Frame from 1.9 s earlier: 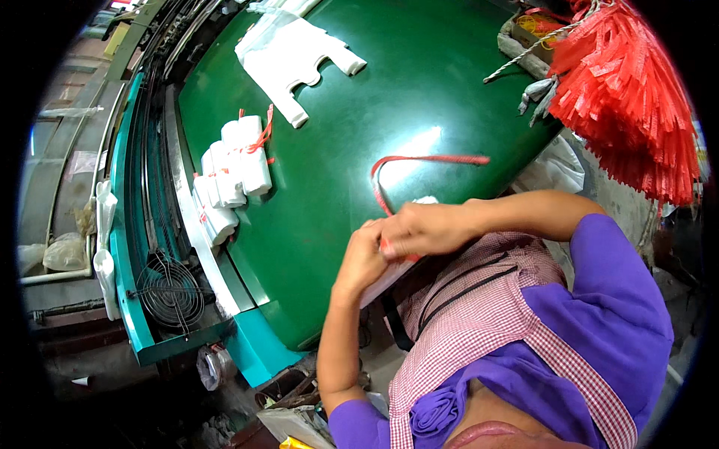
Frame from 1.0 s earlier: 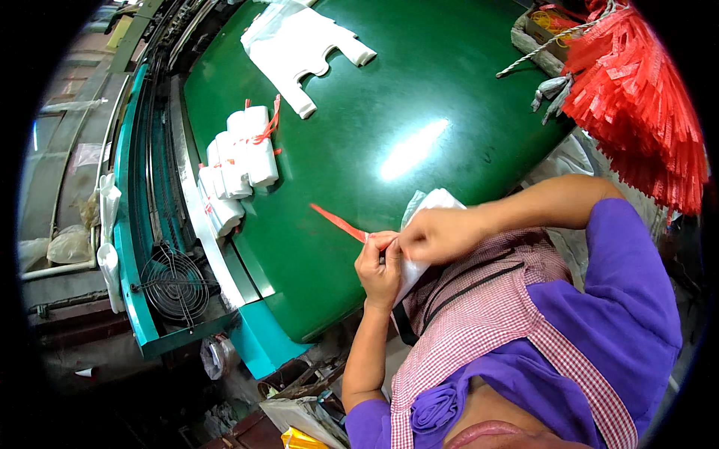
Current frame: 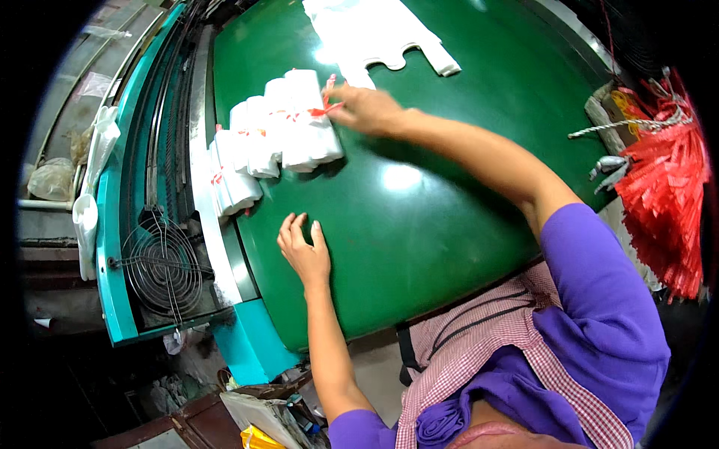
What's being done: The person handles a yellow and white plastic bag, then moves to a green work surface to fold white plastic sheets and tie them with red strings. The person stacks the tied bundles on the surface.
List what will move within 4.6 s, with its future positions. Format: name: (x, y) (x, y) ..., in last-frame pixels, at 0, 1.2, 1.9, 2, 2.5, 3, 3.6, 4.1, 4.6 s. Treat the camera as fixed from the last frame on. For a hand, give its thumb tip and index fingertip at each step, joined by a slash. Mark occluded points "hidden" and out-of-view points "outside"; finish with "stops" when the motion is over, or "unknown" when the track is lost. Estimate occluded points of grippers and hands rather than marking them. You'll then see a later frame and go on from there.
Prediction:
white plastic bag bundle: (320, 126) (325, 100) stops
red tie string: (322, 110) (335, 97) stops
white plastic bag bundle: (376, 34) (457, 181) (437, 167) (441, 168) (470, 239) (471, 233) (496, 241) (446, 288) (406, 286)
left hand: (316, 225)/(304, 217) (462, 223)/(458, 217) (446, 217)/(443, 201) (452, 234)/(455, 212) (435, 280)/(452, 262) (441, 258)/(453, 239) (465, 242)/(463, 219) (430, 287)/(423, 272) (395, 283)/(389, 262)
right hand: (336, 118)/(330, 93) (532, 246)/(522, 239) (471, 237)/(463, 195) (475, 242)/(466, 202) (493, 218)/(472, 193) (508, 247)/(487, 234) (534, 170)/(529, 148) (603, 131)/(587, 122) (651, 134)/(641, 123)

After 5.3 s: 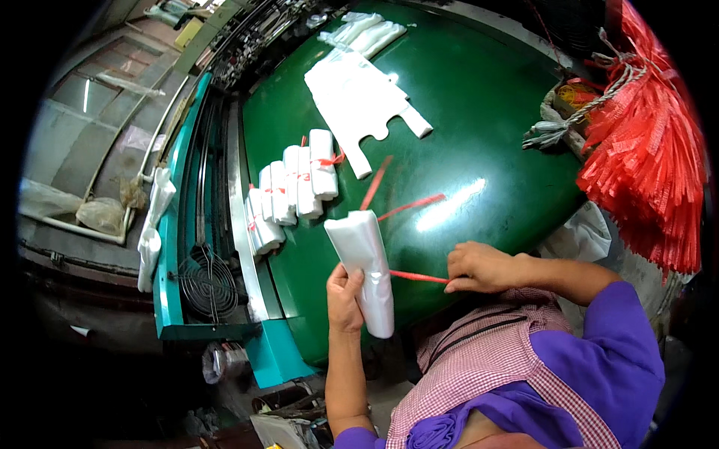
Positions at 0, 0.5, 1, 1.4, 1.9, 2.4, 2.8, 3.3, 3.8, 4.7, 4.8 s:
white plastic bag bundle: (365, 269) (332, 275) (376, 254) (412, 271) (410, 262) (382, 276) (384, 267) (381, 276) (368, 264) (336, 152) (334, 154)
red tie string: (376, 183) (328, 211) (345, 234) (373, 240) (387, 252) (401, 267) (363, 266) (419, 281) (345, 253) (327, 149) (324, 152)
red tie string: (418, 276) (420, 192) (484, 108) stops
left hand: (362, 271)/(363, 259) (331, 273)/(334, 264) (387, 254)/(382, 243) (410, 263)/(404, 241) (410, 259)/(408, 257) (414, 276)/(408, 277) (399, 264)/(392, 266) (422, 280)/(417, 280) (318, 216)/(317, 212) (295, 201)/(298, 196) (300, 196)/(306, 198)
right hand: (449, 291)/(457, 284) (479, 121)/(481, 140) (426, 276)/(427, 273) (421, 242)/(410, 255) (417, 277)/(420, 275) (419, 256)/(396, 256) (422, 274)/(411, 270) (411, 255)/(402, 257) (407, 242)/(374, 229) (336, 151)/(341, 134) (334, 154)/(339, 136)

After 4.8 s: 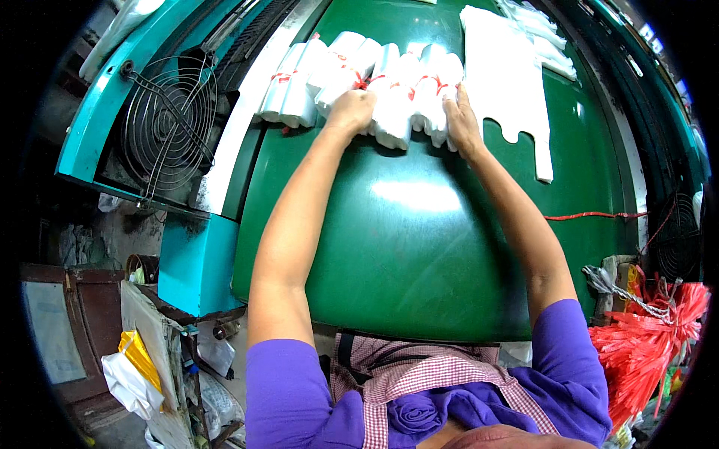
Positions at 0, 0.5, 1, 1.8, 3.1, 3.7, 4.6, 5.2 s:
white plastic bag bundle: (448, 97) (433, 91) (417, 94) (429, 119) (419, 102) (444, 115) stops
red tie string: (444, 85) (433, 83) (419, 88) (423, 111) (439, 101) stops
white plastic bag bundle: (507, 83) (507, 83) (507, 83) (507, 83) (507, 121) (461, 248) (451, 235) (460, 223)
pile of tied white bag bundles: (352, 86) (347, 89) (338, 97) (349, 131) (333, 104) (345, 113) stops
left hand: (373, 96)/(371, 101) (330, 81)/(324, 68) (316, 96)/(321, 82) (300, 124)/(305, 112) (385, 140)/(390, 112) (375, 324)/(399, 308) (433, 309)/(450, 302) (439, 270)/(456, 258)
right hand: (448, 97)/(461, 85) (430, 97)/(448, 81) (423, 105)/(439, 86) (436, 133)/(445, 106) (503, 159)/(512, 158) (478, 349)/(489, 314) (461, 281)/(469, 259) (467, 334)/(470, 301)

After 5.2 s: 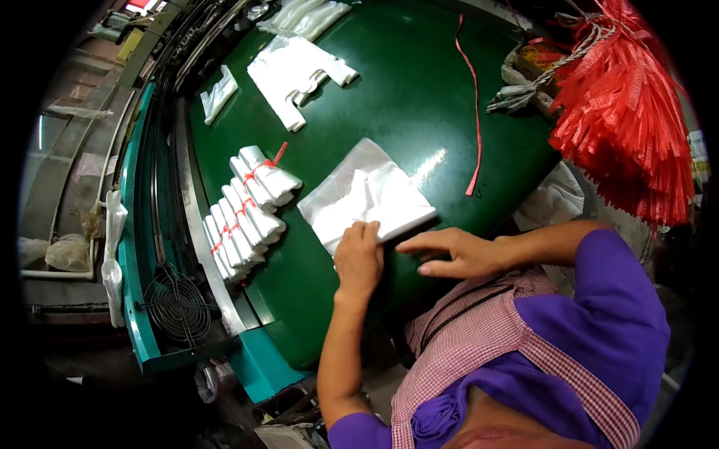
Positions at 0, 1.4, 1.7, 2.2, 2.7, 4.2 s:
red tie string: (476, 103) (476, 103) (476, 103) (384, 285) (359, 261) (281, 153)
white plastic bag bundle: (366, 200) (398, 231) (412, 255) (351, 280) (390, 263) (274, 165)
left hand: (377, 244)/(376, 225) (370, 240)/(361, 231) (402, 262)/(392, 240) (353, 291)/(353, 268) (376, 261)/(370, 244) (304, 181)/(289, 168)
right hand: (422, 268)/(403, 244) (393, 217)/(393, 206) (463, 122)/(472, 103) (410, 287)/(405, 283) (388, 252)/(388, 258) (292, 154)/(288, 148)

